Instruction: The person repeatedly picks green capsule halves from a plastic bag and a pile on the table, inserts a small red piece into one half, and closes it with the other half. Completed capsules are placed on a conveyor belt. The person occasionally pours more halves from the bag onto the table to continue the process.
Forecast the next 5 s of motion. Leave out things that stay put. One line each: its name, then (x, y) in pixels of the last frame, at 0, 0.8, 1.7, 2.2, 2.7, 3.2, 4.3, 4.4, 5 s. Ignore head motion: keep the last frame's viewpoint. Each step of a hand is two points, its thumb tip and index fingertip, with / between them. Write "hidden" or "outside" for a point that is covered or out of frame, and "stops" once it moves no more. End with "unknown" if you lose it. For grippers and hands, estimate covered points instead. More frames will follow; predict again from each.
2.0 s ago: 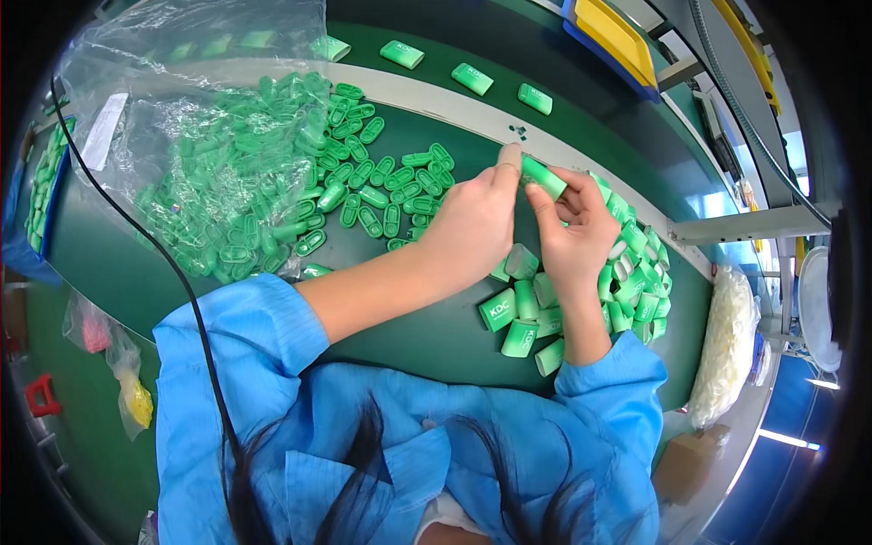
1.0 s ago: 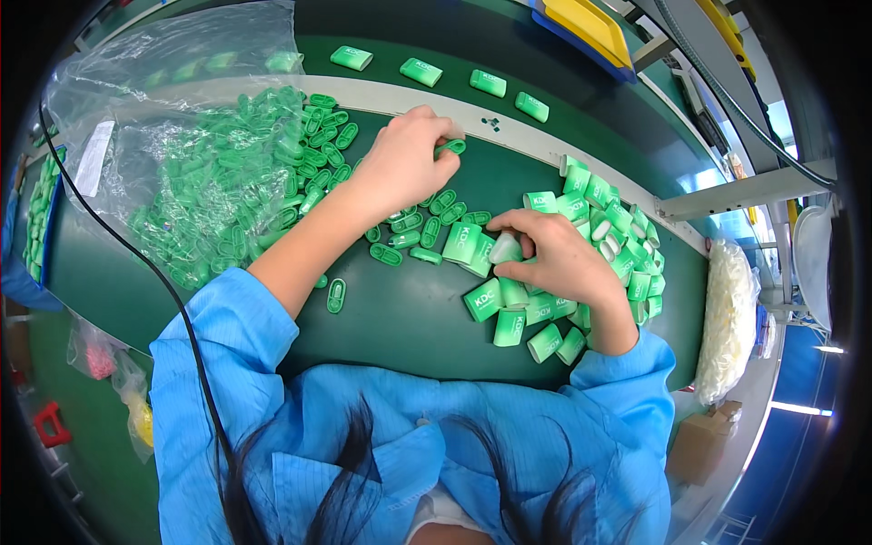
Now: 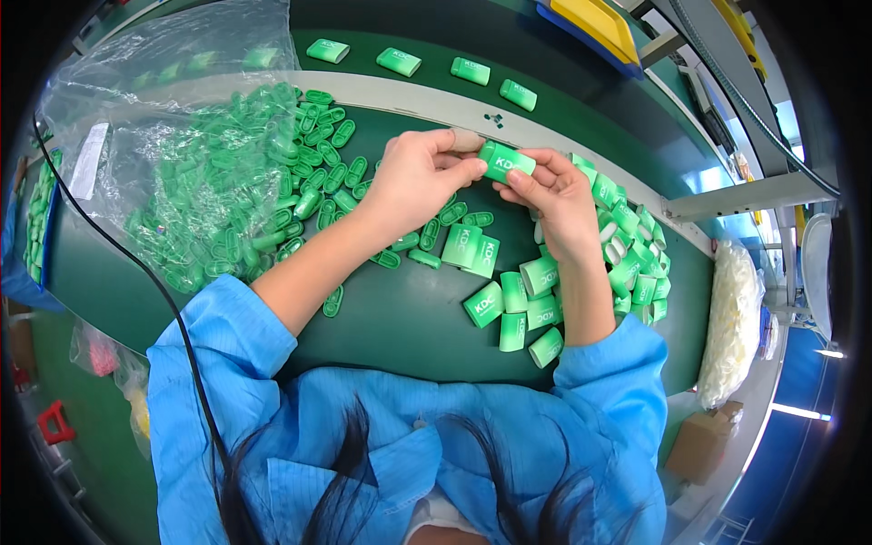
green KDC shell: (508, 163) (553, 105) (480, 80) stops
green KDC shell: (482, 255) (482, 255) (483, 268) (518, 164) (510, 167) (503, 170) (536, 105) stops
green KDC shell: (461, 245) (461, 245) (461, 245) (461, 245) (461, 245) (461, 245) (450, 259) (439, 264) (518, 175)
green oval cap: hidden hidden (486, 166) (472, 152) (483, 157) hidden hidden hidden hidden
left hand: (478, 168)/(479, 146) (447, 171)/(457, 150) (485, 177)/(488, 162) (476, 168)/(485, 149) (479, 170)/(480, 148) (478, 184)/(485, 141) (471, 159)/(473, 149) (467, 154)/(472, 144) (476, 171)/(484, 156)
right hand: (511, 173)/(511, 155) (555, 107)/(560, 108) (477, 276)/(494, 248) (510, 178)/(513, 150) (502, 181)/(504, 152) (505, 182)/(515, 151) (457, 257)/(493, 254) (447, 265)/(475, 243) (504, 183)/(501, 160)

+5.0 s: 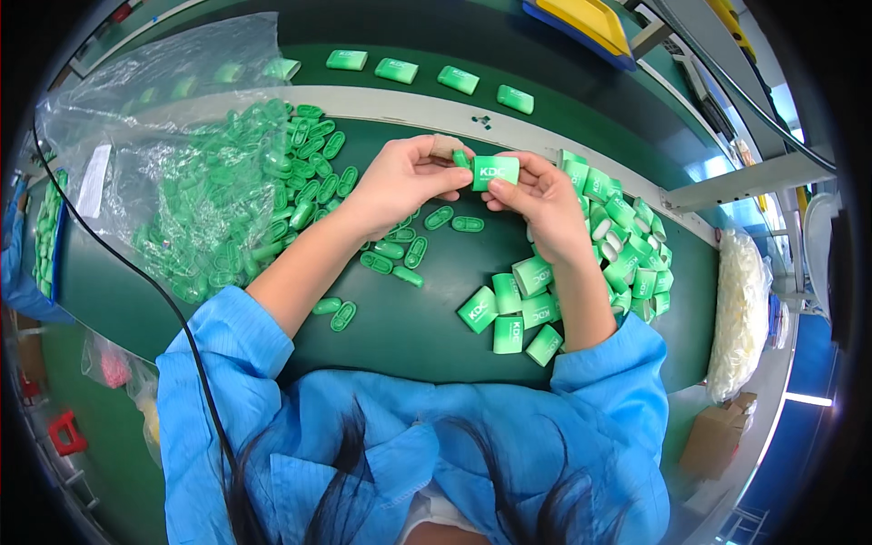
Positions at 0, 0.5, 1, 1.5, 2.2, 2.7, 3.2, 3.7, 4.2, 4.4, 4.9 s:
green KDC shell: (495, 173) (494, 176) (492, 176) (524, 99) (466, 86) stops
green KDC shell: (478, 309) (478, 309) (478, 309) (478, 309) (477, 308) (500, 169) (497, 180) (490, 180) (523, 107) (548, 105) (483, 87)
green oval cap: (467, 223) (467, 223) (467, 223) (467, 223) (467, 223) (467, 223) (467, 223) (467, 223) (467, 223) (467, 223) (477, 193)
left hand: (464, 172)/(472, 156) (470, 178)/(474, 158) (477, 186)/(478, 149) (455, 165)/(454, 123) (477, 173)/(478, 163) (467, 172)/(473, 160) (468, 181)/(471, 158) (471, 188)/(475, 160) (464, 182)/(466, 137) (465, 233)/(473, 207) (475, 205)/(476, 185)
right hand: (493, 182)/(490, 160) (495, 188)/(499, 162) (499, 190)/(506, 164) (527, 107)/(532, 99) (495, 323)/(477, 290) (492, 184)/(502, 154) (489, 193)/(489, 170) (494, 195)/(499, 170) (526, 118)/(535, 106) (552, 105)/(560, 108) (512, 263)/(501, 222)

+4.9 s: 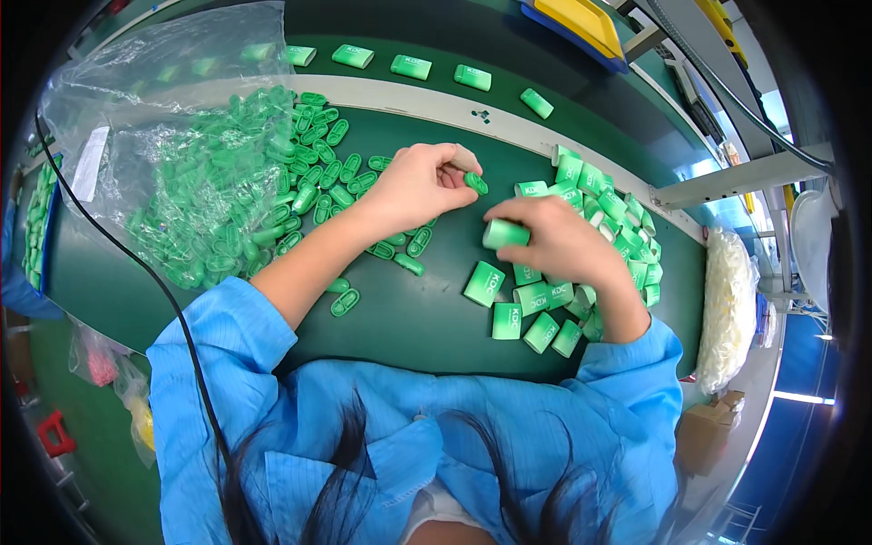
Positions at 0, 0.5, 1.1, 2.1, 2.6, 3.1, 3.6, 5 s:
green KDC shell: (505, 234) (501, 161) (496, 165) (545, 105) (458, 81) stops
green KDC shell: (484, 283) (484, 283) (484, 283) (484, 283) (483, 284) (497, 171) (498, 167) (512, 95)
green oval cap: (476, 183) (467, 151) (474, 162) hidden hidden hidden hidden hidden
left hand: (472, 196)/(472, 177) (464, 157)/(475, 141) (467, 173)/(472, 149) (395, 158)/(407, 135) (461, 162)/(462, 140) (468, 170)/(473, 152) (466, 173)/(466, 155) (405, 282)/(409, 196)
right hand: (508, 251)/(497, 212) (494, 167)/(501, 151) (492, 181)/(494, 157) (541, 105)/(551, 104) (488, 285)/(527, 281) (489, 179)/(492, 158) (489, 182)/(490, 158) (561, 104)/(571, 82)

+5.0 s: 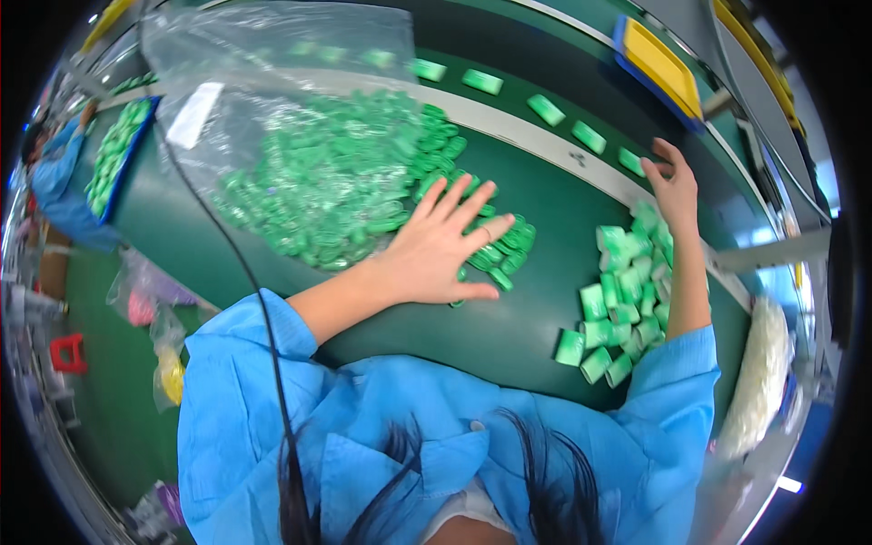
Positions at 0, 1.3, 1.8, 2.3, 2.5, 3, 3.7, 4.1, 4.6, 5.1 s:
green KDC shell: hidden (630, 215) (608, 194) (606, 168) (601, 173) (596, 182) (610, 185) (626, 185) (633, 185) (619, 186)
green oval cap: hidden hidden hidden hidden (586, 164) hidden hidden (563, 170) (567, 174) hidden
left hand: (491, 295)/(512, 219) (520, 172)/(528, 155) (551, 179)/(553, 160) (587, 171)/(586, 176) (585, 182)/(588, 177) (574, 189)/(572, 177) (576, 184)/(571, 189) (562, 181)/(563, 171) (561, 186)/(562, 169) (553, 195)/(566, 160)
right hand: (647, 160)/(658, 140) (594, 216)/(609, 197) (585, 202)/(599, 182) (612, 169)/(611, 152) (613, 180)/(609, 165) (606, 192)/(607, 170) (615, 192)/(616, 175) (586, 193)/(583, 180) (586, 197)/(588, 177) (581, 200)/(590, 180)

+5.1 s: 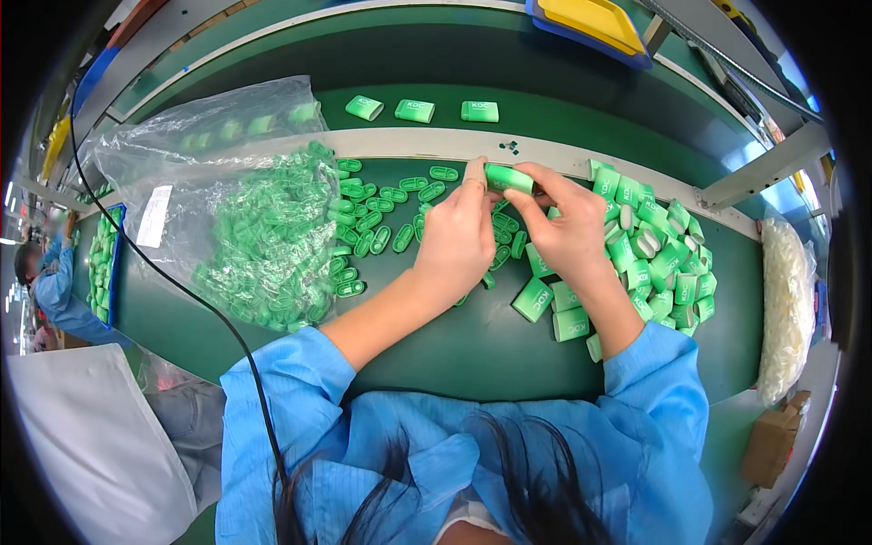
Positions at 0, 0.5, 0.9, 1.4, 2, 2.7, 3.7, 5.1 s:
green KDC shell: (510, 178) (544, 109) stops
green KDC shell: hidden (563, 219) (563, 217) (525, 175) (526, 175) (522, 176) (514, 110) (514, 110)
green KDC shell: hidden (545, 257) (545, 257) (545, 257) (545, 257) (545, 257) (545, 257) (532, 186)
left hand: (485, 197)/(486, 155) (478, 196)/(472, 182) (493, 187)/(485, 173) (491, 166)/(495, 176) (498, 180)/(501, 176) (498, 194)/(497, 164) (507, 199)/(498, 183) (505, 194)/(499, 176)
right hand: (517, 192)/(521, 166) (548, 108)/(558, 102) (559, 223)/(577, 208) (526, 177)/(528, 161) (527, 178)/(529, 160) (522, 190)/(528, 166) (559, 129)/(566, 116) (532, 195)/(531, 174)

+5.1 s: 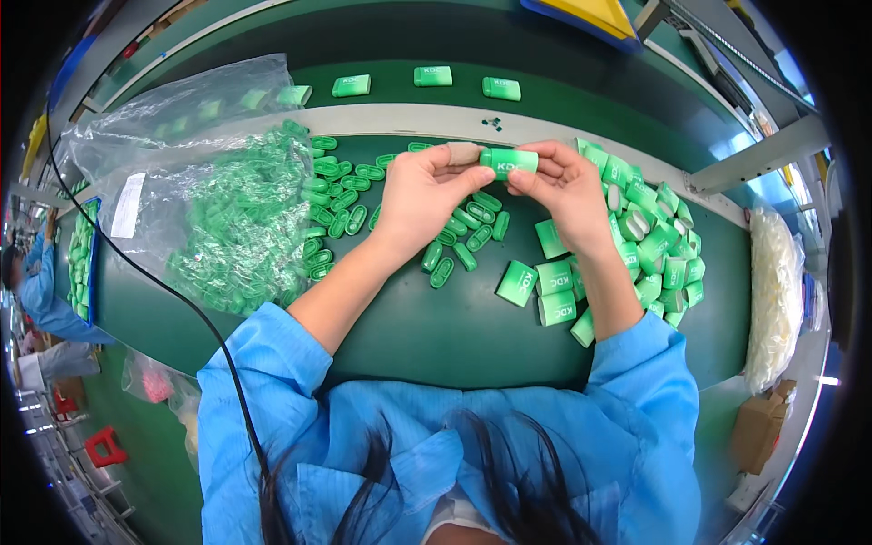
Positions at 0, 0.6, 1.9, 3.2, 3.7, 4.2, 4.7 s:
green KDC shell: (514, 163) (504, 133) (459, 95) stops
green KDC shell: (516, 282) (516, 282) (506, 168) (511, 154) (497, 130) (527, 98) (527, 98)
green KDC shell: hidden hidden hidden hidden hidden (587, 189) (556, 183)
left hand: (486, 172)/(479, 153) (479, 166)/(479, 127) (474, 150)/(481, 140) (481, 168)/(481, 138) (474, 163)/(469, 114) (451, 204)/(451, 187) (490, 181)/(487, 162)
right hand: (514, 174)/(513, 152) (516, 141)/(518, 125) (517, 185)/(510, 147) (515, 172)/(513, 142) (504, 143)/(510, 117) (557, 108)/(562, 89) (550, 202)/(547, 174)

